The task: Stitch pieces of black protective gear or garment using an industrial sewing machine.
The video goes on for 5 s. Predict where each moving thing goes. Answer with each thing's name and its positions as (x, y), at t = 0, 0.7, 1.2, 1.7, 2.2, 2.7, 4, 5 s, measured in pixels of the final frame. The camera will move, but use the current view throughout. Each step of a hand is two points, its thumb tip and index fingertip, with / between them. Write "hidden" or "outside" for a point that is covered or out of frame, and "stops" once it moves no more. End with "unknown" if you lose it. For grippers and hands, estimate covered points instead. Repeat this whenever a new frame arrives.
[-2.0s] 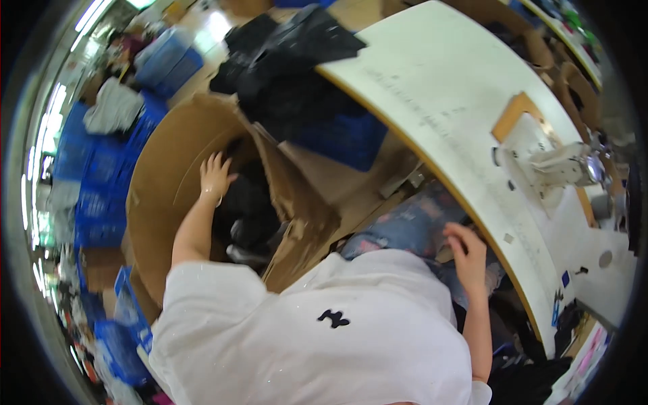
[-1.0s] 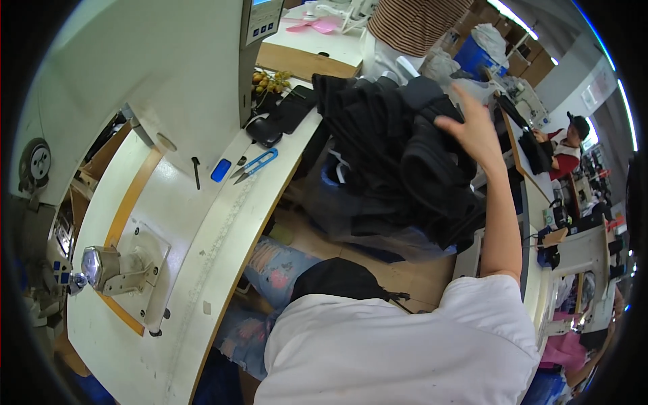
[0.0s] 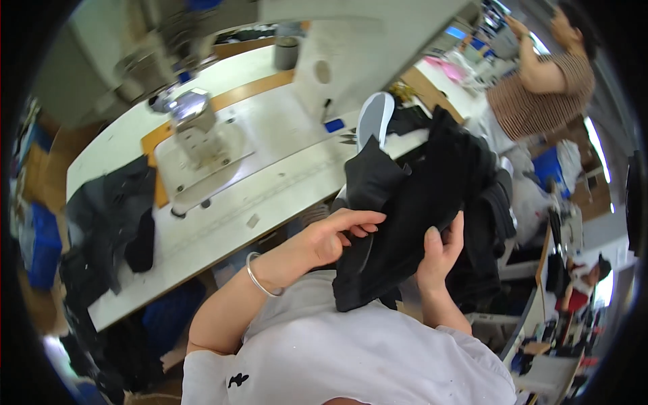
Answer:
black molded armor panel: (113, 218) (113, 218) (113, 218) (113, 218) (113, 218) (113, 218) (98, 233) (151, 244)
black padded lining with white insert: (400, 218) (348, 226) (317, 235) (274, 209) (246, 188) (240, 208) (226, 213) (239, 198)
left hand: (359, 248)/(375, 214) (315, 216)/(319, 201) (308, 183)/(279, 150) (262, 199)/(261, 183) (222, 167)/(219, 155) (200, 153)/(214, 160) (90, 189)/(88, 178) (158, 127)/(152, 125)
right hand: (429, 229)/(445, 191) (401, 213)/(410, 178) (320, 189)/(328, 166) (244, 130)/(247, 120) (216, 111)/(205, 102) (217, 124)/(208, 116) (194, 135)/(192, 124) (213, 126)/(204, 113)

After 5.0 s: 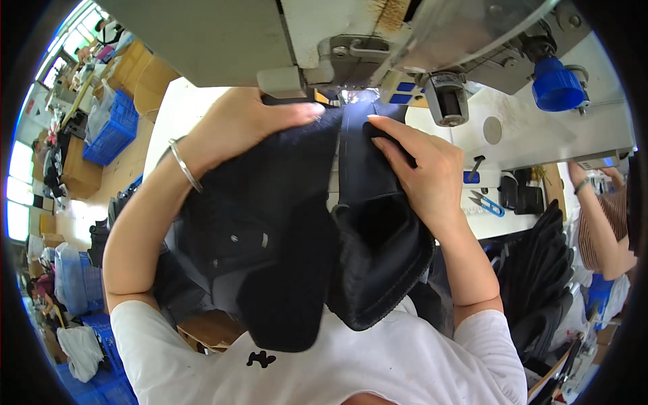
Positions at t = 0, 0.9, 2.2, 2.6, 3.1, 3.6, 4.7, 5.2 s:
black molded armor panel: (258, 228) (262, 221) (265, 222) (265, 219) (265, 217) (270, 219) stops
black padded lining with white insert: (377, 233) (385, 225) (387, 219) (388, 217) (387, 215) (396, 215) (397, 209) (403, 208)
left hand: (319, 112)/(305, 99) (308, 118)/(285, 95) (319, 122)/(274, 104) (317, 118)/(285, 92) (318, 117)/(288, 94) (318, 116)/(292, 101) (312, 114)/(315, 104) (313, 110)/(306, 100)
right hand: (380, 142)/(378, 123) (377, 139)/(381, 130) (380, 140)/(378, 122) (379, 135)/(382, 124) (380, 137)/(380, 119) (389, 133)/(387, 121) (392, 126)/(388, 107) (393, 125)/(393, 108)

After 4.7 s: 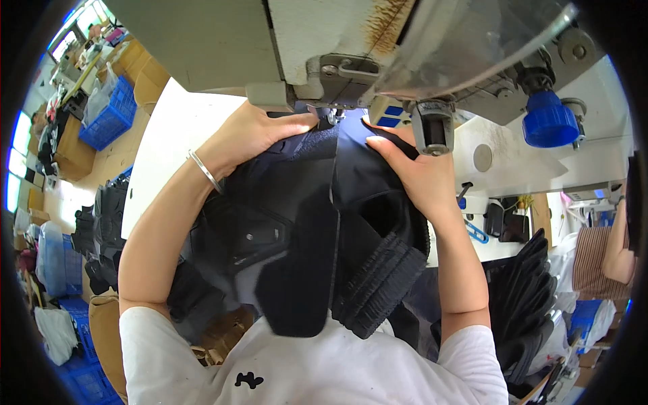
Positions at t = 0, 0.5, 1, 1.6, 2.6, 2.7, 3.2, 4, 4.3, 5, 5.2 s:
black molded armor panel: (253, 223) (254, 222) (252, 221) (257, 219) (246, 205) (248, 206) (256, 206) (256, 199) (256, 196) (251, 202) (285, 178)
black padded lining with white insert: (380, 228) (385, 228) (386, 227) (387, 223) (378, 215) (380, 216) (386, 209) (389, 204) (391, 200) (390, 190) (405, 180)
left hand: (305, 126)/(310, 116) (306, 122)/(301, 111) (308, 125)/(300, 114) (307, 123)/(303, 116) (307, 113)/(304, 100) (313, 110)/(308, 98) (314, 111)/(299, 92) (310, 105)/(294, 89) (303, 102)/(288, 85) (288, 101)/(277, 90) (279, 224)/(278, 204)
right hand: (383, 146)/(381, 126) (384, 145)/(386, 128) (385, 145)/(385, 126) (379, 142)/(383, 128) (378, 149)/(375, 135) (378, 150)/(376, 136) (381, 139)/(375, 129) (384, 131)/(399, 132) (383, 126)/(401, 130) (416, 216)/(431, 180) (385, 234)/(451, 186)

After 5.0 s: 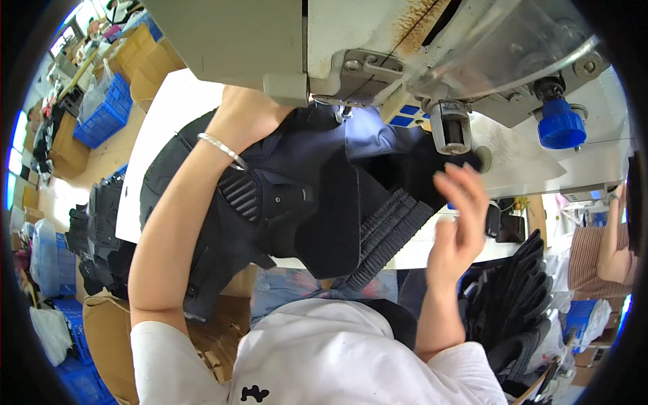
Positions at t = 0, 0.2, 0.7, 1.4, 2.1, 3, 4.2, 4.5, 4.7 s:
black molded armor panel: (258, 197) (303, 171) (254, 183) (257, 186) (248, 172) (239, 175) (248, 162) (243, 169) (242, 169)
black padded lining with white insert: (400, 187) (412, 179) (408, 168) (423, 175) (398, 186) (417, 180) (409, 180) (413, 181) (414, 179)
left hand: (300, 99)/(288, 87) (296, 216)/(295, 197) (328, 238)/(331, 216) (321, 256)/(326, 251) (310, 216)/(331, 196) (317, 213)/(334, 192) (309, 212)/(326, 184) (314, 208)/(332, 186) (317, 206)/(335, 188)
right hand: (424, 213)/(439, 180) (392, 231)/(455, 186) (397, 214)/(450, 192) (382, 214)/(375, 194) (351, 221)/(352, 203) (359, 215)/(364, 196) (352, 207)/(361, 186) stops

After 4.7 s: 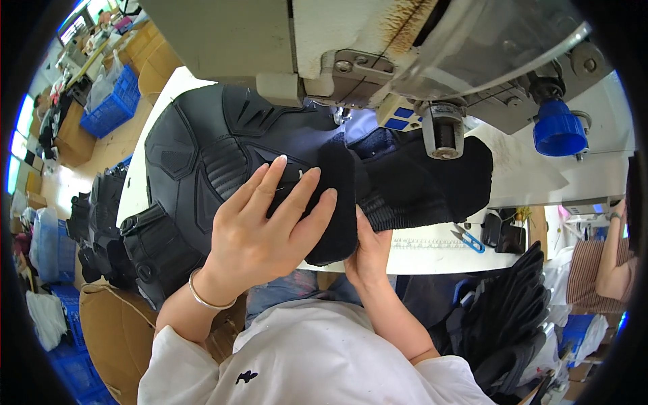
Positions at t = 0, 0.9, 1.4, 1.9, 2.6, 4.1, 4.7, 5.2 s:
black molded armor panel: (231, 172) (227, 165) (224, 162) (231, 161) (233, 146) (234, 130) (227, 137) (173, 195)
black padded lining with white insert: (410, 184) (395, 185) (401, 182) (413, 175) (413, 177) (401, 175) (364, 209) (324, 220)
left hand: (305, 212)/(324, 193) (302, 202)/(314, 168) (314, 213)/(328, 194) (320, 212)/(335, 189) (313, 197)/(327, 177) (298, 174)/(316, 155) (237, 207)/(264, 182) (159, 250)/(163, 226)
right hand: (349, 211)/(358, 191) (344, 203)/(354, 184) (346, 205)/(355, 186) (355, 201)/(362, 181) (349, 195)/(359, 176) (338, 186)/(347, 165) (319, 241)/(316, 210) (267, 287)/(263, 253)

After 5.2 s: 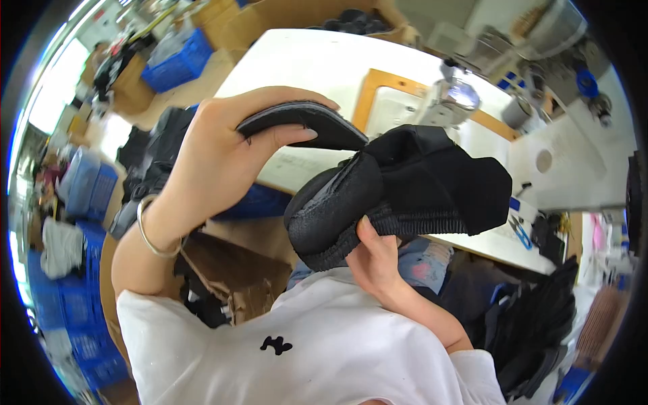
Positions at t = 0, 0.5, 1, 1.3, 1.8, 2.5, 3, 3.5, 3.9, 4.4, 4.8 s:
black molded armor panel: (273, 119) (66, 282) (184, 298) hidden hidden hidden hidden hidden hidden hidden hidden
black padded lining with white insert: (395, 192) (94, 257) (208, 294) hidden hidden hidden hidden hidden hidden hidden hidden
black padded lining with white insert: hidden hidden hidden hidden (531, 378) (540, 353) (470, 291) (501, 303) (495, 288) (451, 308) (481, 278)
right hand: (357, 220)/(355, 192) (301, 233)/(292, 214) (349, 243)/(340, 234) (411, 259)/(405, 241) (538, 381)/(553, 373) (548, 381)/(566, 377) (479, 290)/(515, 248) (557, 312)/(552, 298) (547, 297)/(569, 293) (476, 266)/(481, 260) (501, 295)/(550, 257)

